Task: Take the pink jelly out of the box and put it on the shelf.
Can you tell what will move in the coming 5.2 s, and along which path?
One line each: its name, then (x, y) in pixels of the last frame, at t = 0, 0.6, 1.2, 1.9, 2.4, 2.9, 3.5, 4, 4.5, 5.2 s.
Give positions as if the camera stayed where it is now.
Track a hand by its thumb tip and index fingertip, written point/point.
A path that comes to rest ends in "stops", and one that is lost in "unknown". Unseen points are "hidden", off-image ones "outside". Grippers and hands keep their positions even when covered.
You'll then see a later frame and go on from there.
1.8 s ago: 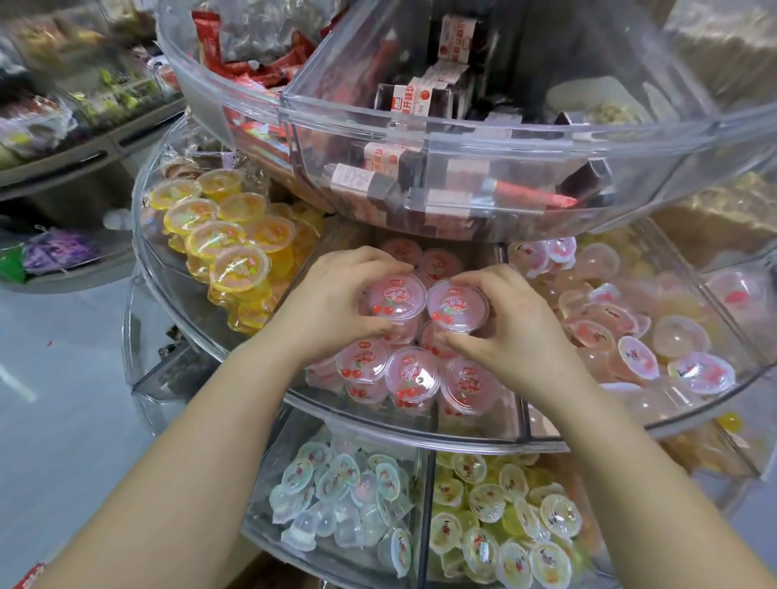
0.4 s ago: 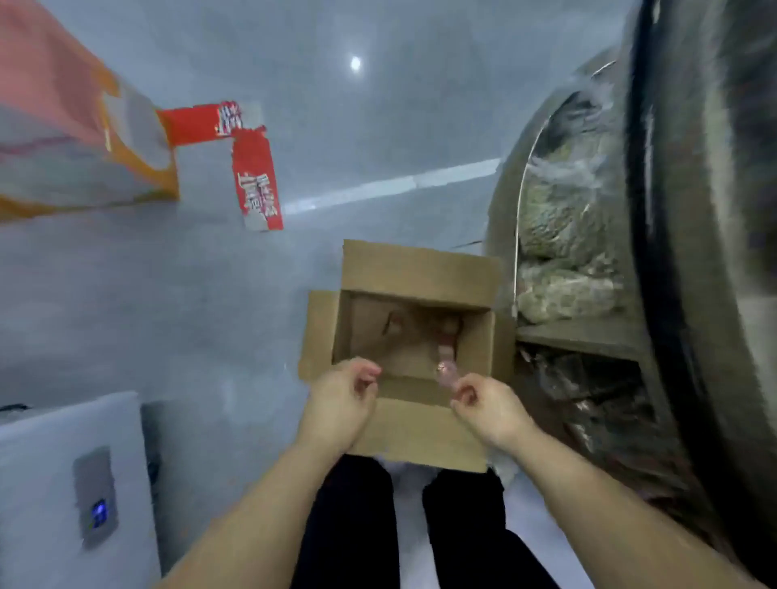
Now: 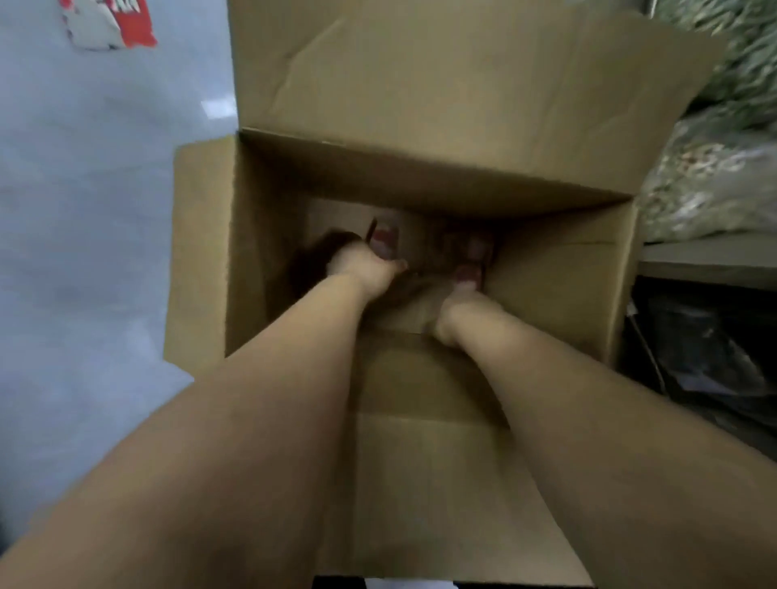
pink jelly cup: (384, 239) (321, 289) hidden hidden hidden hidden hidden hidden hidden hidden
pink jelly cup: (467, 278) (475, 347) hidden hidden hidden hidden hidden hidden hidden hidden
pink jelly cup: hidden hidden hidden hidden hidden hidden hidden hidden (458, 299) (399, 314)
pink jelly cup: (477, 248) (477, 248) hidden hidden hidden hidden hidden hidden hidden (468, 292)
left hand: (403, 261)/(376, 252) (412, 313)/(310, 233) unknown
right hand: (436, 318)/(468, 283) (476, 318)/(485, 325) unknown

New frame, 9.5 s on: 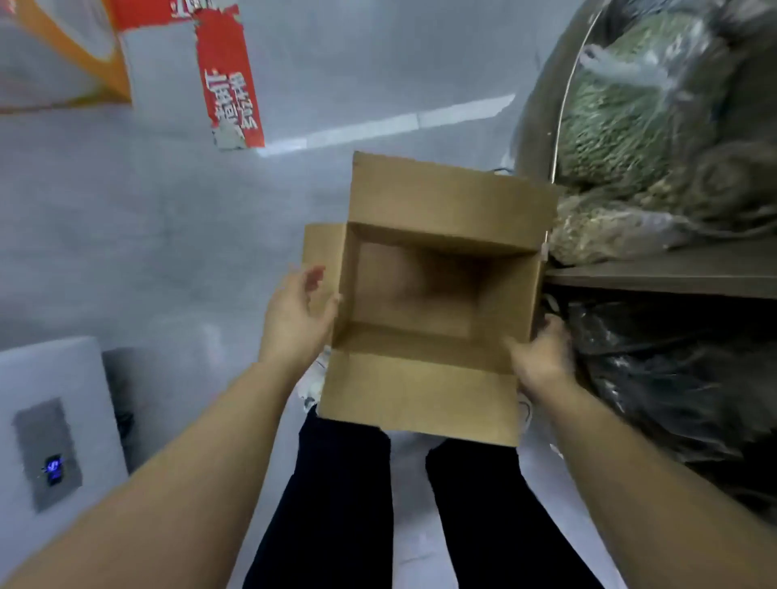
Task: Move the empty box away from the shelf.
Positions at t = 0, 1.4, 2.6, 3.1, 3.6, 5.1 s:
open brown cardboard box: (427, 301) hidden hidden hidden hidden outside

